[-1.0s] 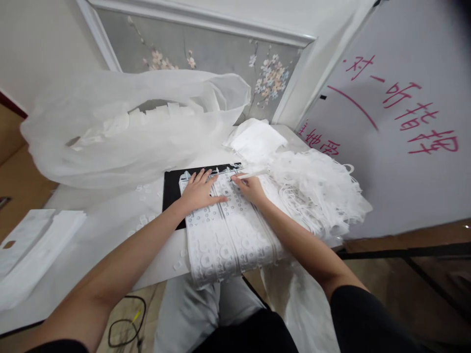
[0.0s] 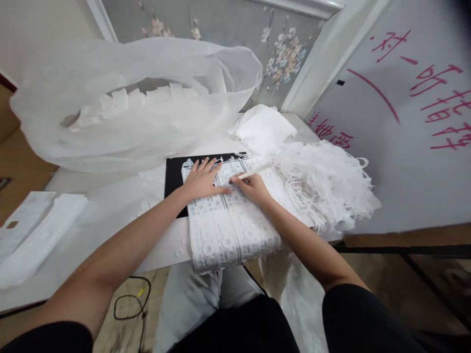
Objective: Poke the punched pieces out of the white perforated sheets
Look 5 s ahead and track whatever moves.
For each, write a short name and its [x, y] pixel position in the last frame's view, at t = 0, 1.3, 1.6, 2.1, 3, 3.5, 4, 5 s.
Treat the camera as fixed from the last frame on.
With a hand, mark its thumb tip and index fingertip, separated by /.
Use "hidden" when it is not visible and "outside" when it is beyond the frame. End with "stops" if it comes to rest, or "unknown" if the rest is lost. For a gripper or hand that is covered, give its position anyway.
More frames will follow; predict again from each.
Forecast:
white pen-shaped craft knife: [252, 173] [263, 175] [259, 181] [276, 168] [263, 187] [263, 177] [267, 179] [279, 175]
right hand: [233, 177]/[231, 181] [249, 175]/[246, 179] [246, 180]/[242, 182] [260, 166]/[255, 170] [248, 182]/[243, 181] [251, 178]/[247, 179] [248, 182]/[244, 181] [266, 168]/[262, 166]

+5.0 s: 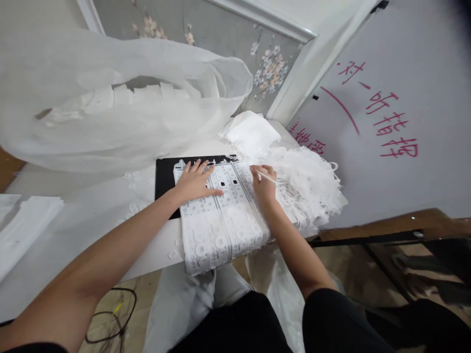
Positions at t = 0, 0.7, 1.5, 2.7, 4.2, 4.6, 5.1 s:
white pen-shaped craft knife: [266, 176] [241, 153] [242, 155] [246, 169] [244, 173] stops
right hand: [255, 170]/[251, 168] [227, 159]/[224, 164] [229, 160]/[227, 164] [230, 168]/[228, 164] stops

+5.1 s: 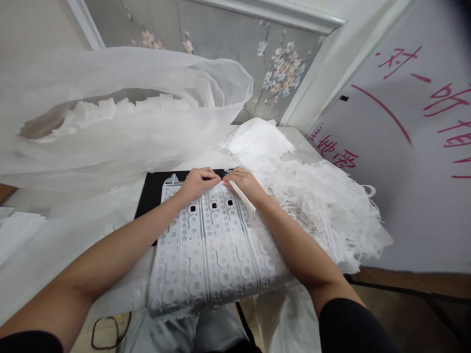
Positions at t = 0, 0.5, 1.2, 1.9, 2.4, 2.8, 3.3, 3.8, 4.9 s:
white pen-shaped craft knife: [241, 195] [244, 195] [249, 186] [248, 179] [246, 176] [248, 178] [246, 185] stops
left hand: [221, 179]/[222, 181] [223, 181]/[224, 181] [223, 182]/[223, 182] [221, 178]/[224, 179] [222, 179]/[222, 180] [223, 180]/[223, 181] [224, 179]/[223, 183] [221, 179]/[221, 183] [219, 181]/[216, 189]
right hand: [223, 184]/[222, 183] [225, 182]/[223, 184] [225, 183]/[225, 182] [226, 179]/[227, 176] [227, 178]/[228, 175] [226, 179]/[230, 176] stops

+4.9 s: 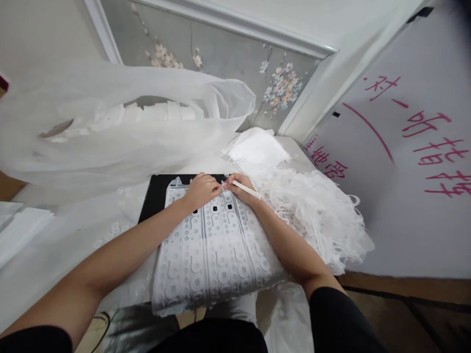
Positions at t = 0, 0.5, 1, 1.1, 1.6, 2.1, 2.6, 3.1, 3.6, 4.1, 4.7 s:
white pen-shaped craft knife: [246, 188] [248, 187] [244, 191] [244, 190] [245, 193] [249, 186] [253, 186] [257, 189] [252, 189] stops
left hand: [220, 185]/[217, 192] [216, 181]/[216, 184] [212, 172]/[212, 167] [213, 171]/[214, 173] [215, 173]/[214, 180] [212, 175]/[217, 167] [210, 170]/[217, 172] [196, 159]/[214, 162] [210, 167]/[211, 173] [204, 155]/[196, 142] unknown
right hand: [224, 186]/[231, 183] [226, 185]/[232, 183] [227, 186]/[232, 184] [227, 186]/[232, 184] [227, 185]/[233, 183] [235, 176]/[241, 177] [238, 171]/[247, 179] [240, 169]/[245, 179] [235, 172]/[240, 181] stops

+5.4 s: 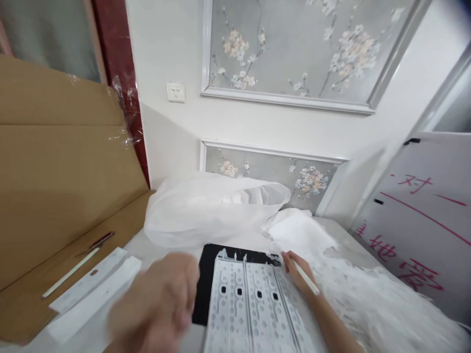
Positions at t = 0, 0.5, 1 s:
white perforated sheet: [254, 323] [254, 323] [265, 352]
right hand: [283, 252]/[288, 268] [283, 252]/[287, 268] [286, 266]/[291, 263]

